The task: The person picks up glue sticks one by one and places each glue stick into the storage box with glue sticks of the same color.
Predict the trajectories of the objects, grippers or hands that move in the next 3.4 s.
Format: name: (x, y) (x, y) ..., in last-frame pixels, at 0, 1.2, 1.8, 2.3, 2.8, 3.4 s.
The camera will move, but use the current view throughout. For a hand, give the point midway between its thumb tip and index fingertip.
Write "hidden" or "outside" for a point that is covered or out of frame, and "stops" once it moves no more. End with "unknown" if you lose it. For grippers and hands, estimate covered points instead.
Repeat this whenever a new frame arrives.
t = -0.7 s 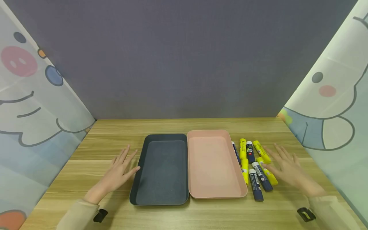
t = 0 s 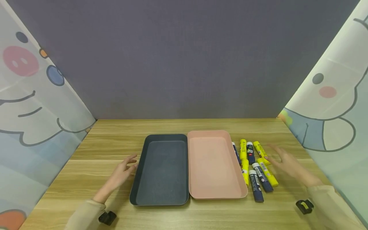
yellow glue stick: (262, 152) (262, 152) (262, 152) (262, 152) (262, 151) (257, 145)
right hand: (271, 152) (265, 149) (264, 151) (263, 151) (264, 149) (257, 142)

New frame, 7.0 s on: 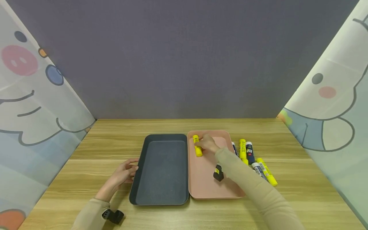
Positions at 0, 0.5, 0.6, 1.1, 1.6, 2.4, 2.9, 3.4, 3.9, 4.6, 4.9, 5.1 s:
right hand: (196, 143) (198, 143) (198, 143) (204, 145) (214, 143) (235, 139) (246, 141) (253, 144) (254, 146) (253, 149) stops

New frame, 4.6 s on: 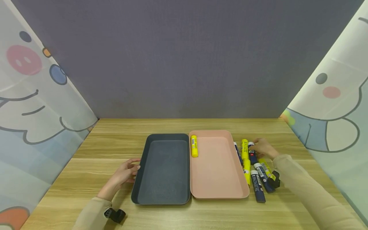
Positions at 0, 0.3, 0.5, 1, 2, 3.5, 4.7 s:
navy glue stick with white end: (252, 153) (253, 153) (253, 153) (253, 152) (248, 145) (208, 139) (183, 145)
right hand: (256, 149) (255, 149) (255, 149) (256, 148) (249, 139) (206, 133) (182, 141)

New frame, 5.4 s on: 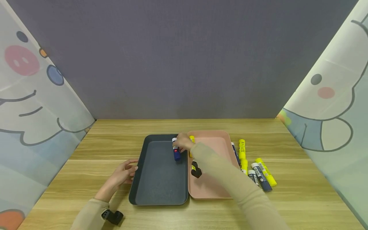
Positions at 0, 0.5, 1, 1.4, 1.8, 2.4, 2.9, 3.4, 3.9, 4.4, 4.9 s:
right hand: (173, 147) (173, 147) (173, 148) (173, 148) (171, 146) (177, 147) (196, 145) (209, 144) (228, 145) (245, 152) (259, 157)

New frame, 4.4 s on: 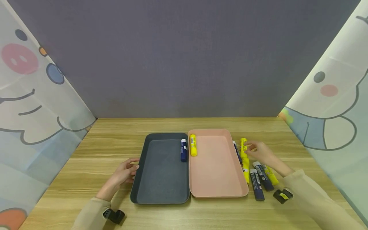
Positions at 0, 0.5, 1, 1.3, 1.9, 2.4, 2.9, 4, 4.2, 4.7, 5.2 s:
yellow glue stick: (270, 174) (270, 174) (270, 174) (270, 174) (268, 172) (268, 172) (269, 170) (251, 156) (245, 153) (235, 148) (225, 145)
right hand: (247, 151) (261, 156) (268, 162) (269, 164) (269, 167) (269, 167) (270, 165) (252, 151) (245, 148) (235, 143) (224, 140)

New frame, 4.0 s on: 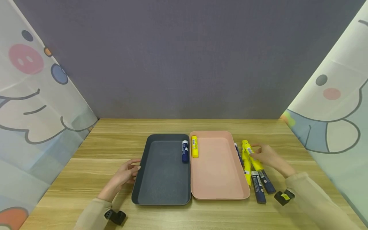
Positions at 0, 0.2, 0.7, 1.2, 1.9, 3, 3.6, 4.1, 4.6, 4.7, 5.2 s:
yellow glue stick: (253, 157) (247, 155) (237, 149) (226, 147) (216, 145) (208, 146) (207, 146) (206, 146) (201, 146) stops
right hand: (253, 153) (247, 150) (236, 144) (226, 142) (214, 140) (207, 143) (206, 141) (206, 141) (207, 140) (208, 140) (210, 141)

